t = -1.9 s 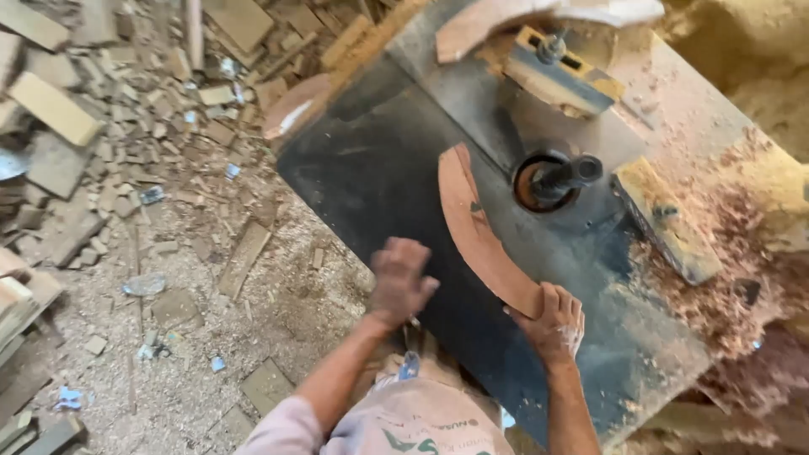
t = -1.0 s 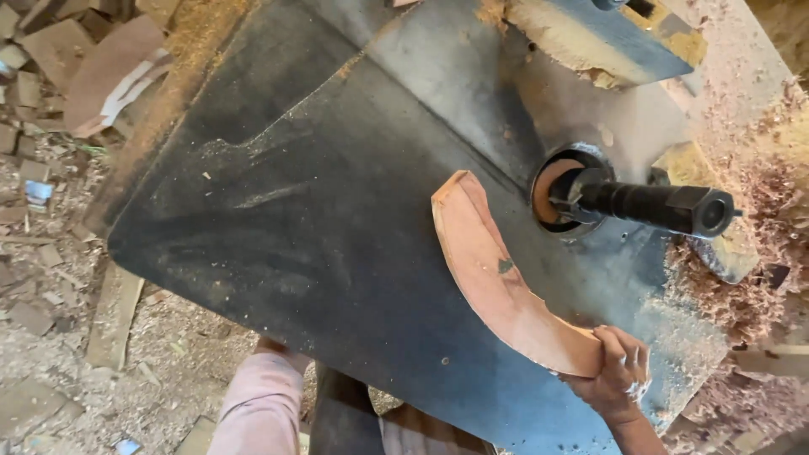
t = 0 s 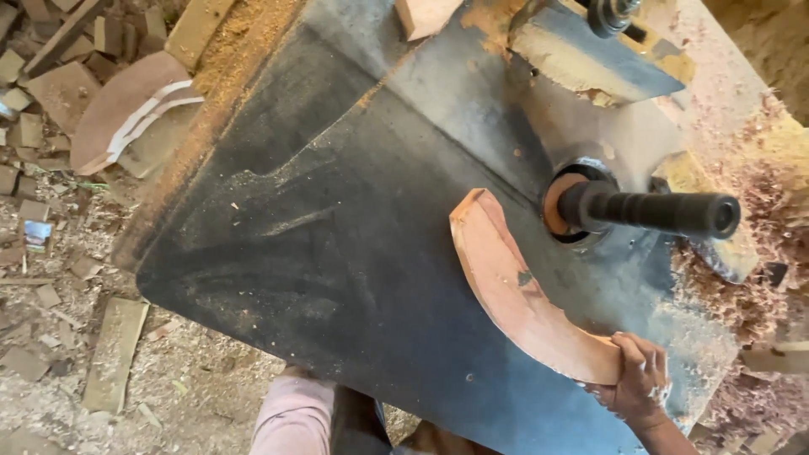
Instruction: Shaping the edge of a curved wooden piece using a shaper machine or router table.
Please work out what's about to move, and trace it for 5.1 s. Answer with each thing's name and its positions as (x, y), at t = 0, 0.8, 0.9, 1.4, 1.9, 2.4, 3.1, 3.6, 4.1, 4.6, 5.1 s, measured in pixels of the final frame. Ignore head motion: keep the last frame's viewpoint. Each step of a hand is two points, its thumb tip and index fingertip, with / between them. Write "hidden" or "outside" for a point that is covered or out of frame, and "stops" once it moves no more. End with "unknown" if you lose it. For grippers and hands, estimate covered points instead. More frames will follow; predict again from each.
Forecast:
curved reddish wooden piece: (513, 307) (556, 333) (567, 339) (637, 334) (622, 309) (614, 294) (614, 291) (615, 285) (609, 281) (629, 327) (628, 315)
left hand: (310, 268)/(309, 259) (467, 351)/(433, 334) (532, 308)/(499, 274) (568, 246)/(551, 217) (564, 216)/(541, 192) (555, 198)/(538, 175) (556, 192)/(536, 167) (554, 186)/(535, 161) (546, 178)/(527, 153) (579, 237)/(559, 212) (585, 224)/(562, 199)
right hand: (583, 379)/(616, 338) (620, 403)/(660, 365) (633, 407)/(671, 367) (689, 383)/(730, 345) (675, 353)/(714, 317) (669, 343)/(705, 305) (672, 335)/(710, 303) (664, 335)/(707, 300) (661, 334)/(705, 296) (672, 374)/(707, 335) (673, 363)/(709, 325)

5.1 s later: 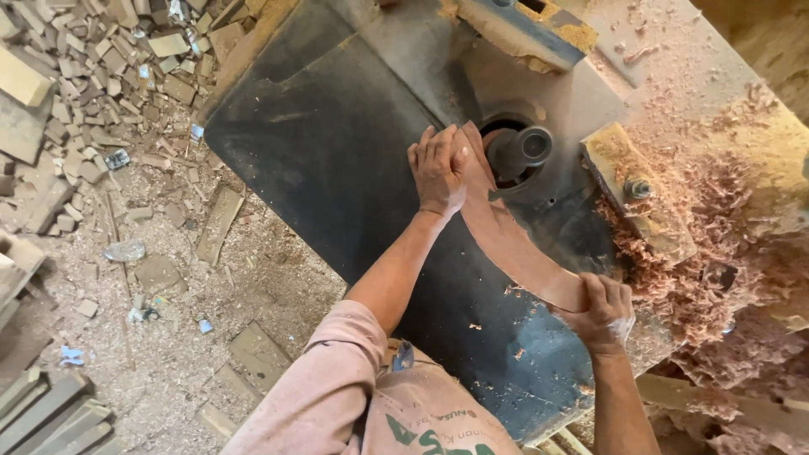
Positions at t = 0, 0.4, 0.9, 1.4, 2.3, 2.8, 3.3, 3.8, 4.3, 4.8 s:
curved reddish wooden piece: (501, 239) (501, 237) (503, 230) (502, 221) (498, 209) (495, 204) (492, 199) (432, 277) (419, 310) (408, 309)
left hand: (466, 149)/(454, 128) (465, 147)/(454, 126) (468, 141)/(455, 119) (464, 133)/(455, 111) (461, 121)/(453, 100) (456, 114)/(447, 94) (453, 109)/(445, 89) (388, 202)/(385, 178) (385, 270)/(394, 271) (407, 315)/(411, 266)
right hand: (551, 306)/(583, 275) (552, 304)/(583, 275) (555, 296)/(584, 268) (555, 289)/(587, 260) (554, 279)/(585, 249) (546, 274)/(579, 241) (549, 263)/(581, 238) (486, 344)/(514, 321) (423, 413)/(447, 381) (331, 384)/(374, 382)

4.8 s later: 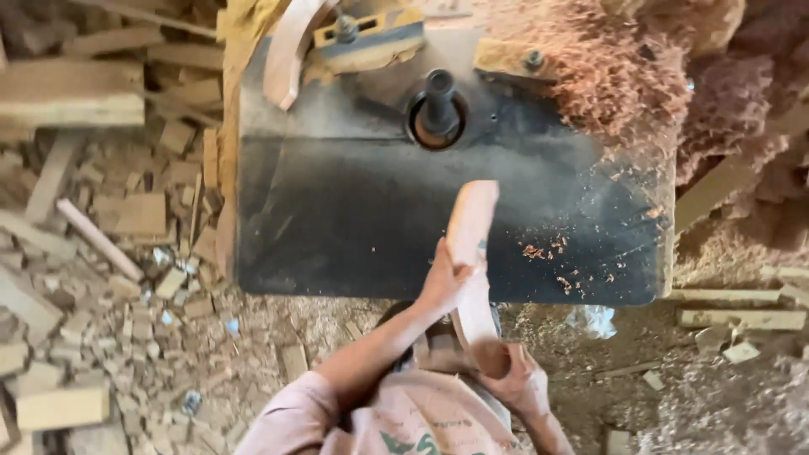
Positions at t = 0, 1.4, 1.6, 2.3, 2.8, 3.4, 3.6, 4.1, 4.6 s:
curved reddish wooden piece: (470, 268) (309, 318) (335, 270) (456, 207) (449, 169) (442, 147) (439, 144) stops
left hand: (471, 267)/(444, 238) (292, 305)/(277, 269) (361, 271)/(350, 236) (412, 236)/(378, 200) (410, 202)/(378, 173) (400, 180)/(373, 148) (403, 173)/(371, 143) stops
right hand: (471, 373)/(501, 348) (356, 335)/(351, 311) (428, 308)/(438, 293) (513, 241)/(518, 227) (512, 191)/(513, 179) (499, 171)/(502, 160) (497, 169)/(500, 158) (496, 166)/(498, 155) (494, 164)/(496, 153)

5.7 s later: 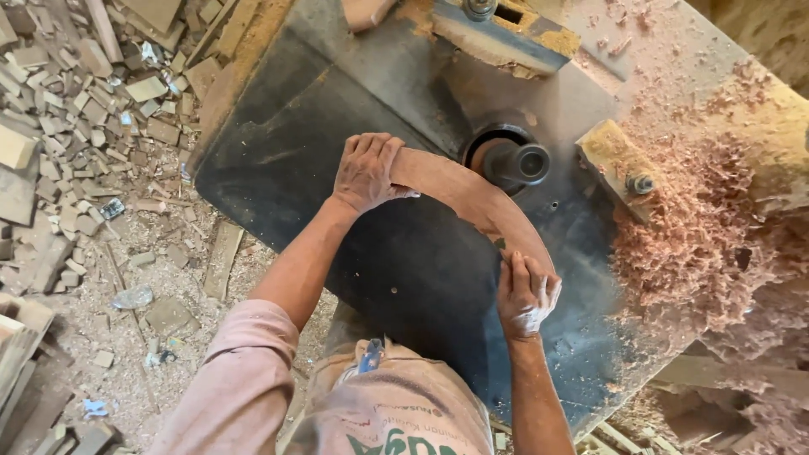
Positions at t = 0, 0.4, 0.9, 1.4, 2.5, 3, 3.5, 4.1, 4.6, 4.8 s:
curved reddish wooden piece: (469, 195) (468, 193) (467, 192) (466, 190) (459, 186) (454, 182) (459, 211) (451, 184) stops
left hand: (412, 193)/(401, 146) (408, 191)/(398, 145) (403, 189)/(395, 143) (404, 187)/(390, 142) (397, 185)/(382, 140) (391, 183)/(373, 137) (399, 207)/(390, 163) (397, 189)/(386, 146) (405, 180)/(385, 139) (407, 178)/(384, 139)
right hand: (505, 260)/(515, 252) (505, 259)/(514, 251) (503, 256)/(512, 249) (501, 254)/(509, 247) (497, 246)/(504, 238) (493, 241)/(498, 232) (495, 274)/(502, 264) (492, 249)/(500, 242) (499, 241)/(502, 236) (497, 240)/(501, 235)

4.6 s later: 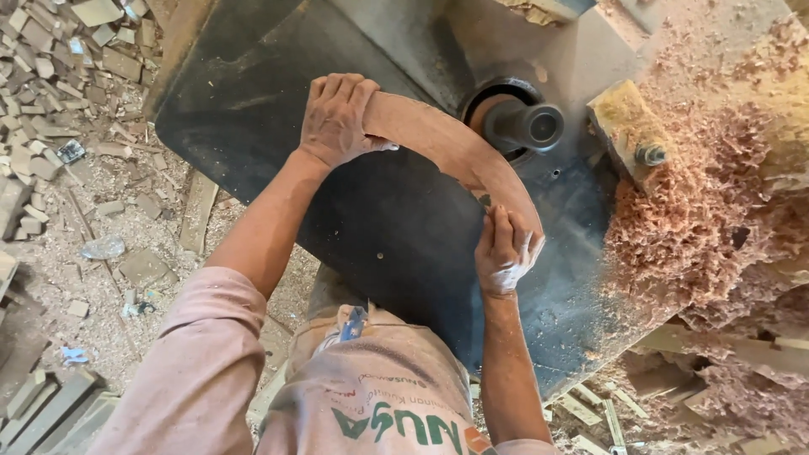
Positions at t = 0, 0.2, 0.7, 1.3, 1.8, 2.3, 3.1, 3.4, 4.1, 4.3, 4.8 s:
curved reddish wooden piece: (451, 144) (451, 144) (446, 142) (443, 140) (440, 139) (426, 130) (451, 145) (450, 141) (438, 130) stops
left hand: (395, 138)/(374, 89) (397, 137)/(373, 88) (393, 137)/(367, 86) (388, 132)/(361, 84) (378, 135)/(355, 84) (365, 135)/(342, 84) (392, 140)/(371, 88) (393, 132)/(370, 85) (389, 128)/(360, 81) (385, 124)/(358, 79) (381, 123)/(353, 77)
right hand: (494, 212)/(498, 207) (492, 212)/(497, 206) (490, 209)/(493, 203) (488, 207)/(491, 200) (483, 202)/(487, 196) (476, 198)/(479, 189) (491, 213)/(497, 205) (491, 207)/(496, 201) (486, 200)/(490, 192) (485, 198)/(488, 191) (483, 196)/(485, 187)

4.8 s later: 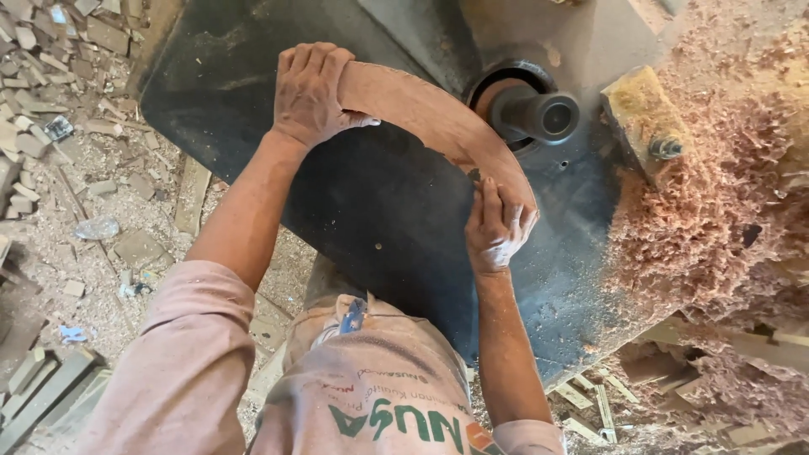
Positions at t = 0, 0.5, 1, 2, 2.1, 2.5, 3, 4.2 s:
curved reddish wooden piece: (434, 115) (429, 115) (446, 134) (442, 123) (441, 123) (438, 119) (434, 118) (439, 129)
left hand: (379, 109)/(348, 58) (371, 109)/(338, 58) (389, 124)/(365, 75) (389, 118)/(357, 63) (390, 117)/(355, 63) (384, 116)/(348, 64) (378, 111)/(342, 61) (381, 121)/(354, 67)
right hand: (485, 189)/(487, 180) (480, 185)/(484, 175) (491, 206)/(497, 199) (491, 192)/(495, 185) (490, 191)/(494, 185) (488, 190)/(492, 181) (485, 186)/(488, 176) (483, 201)/(487, 191)

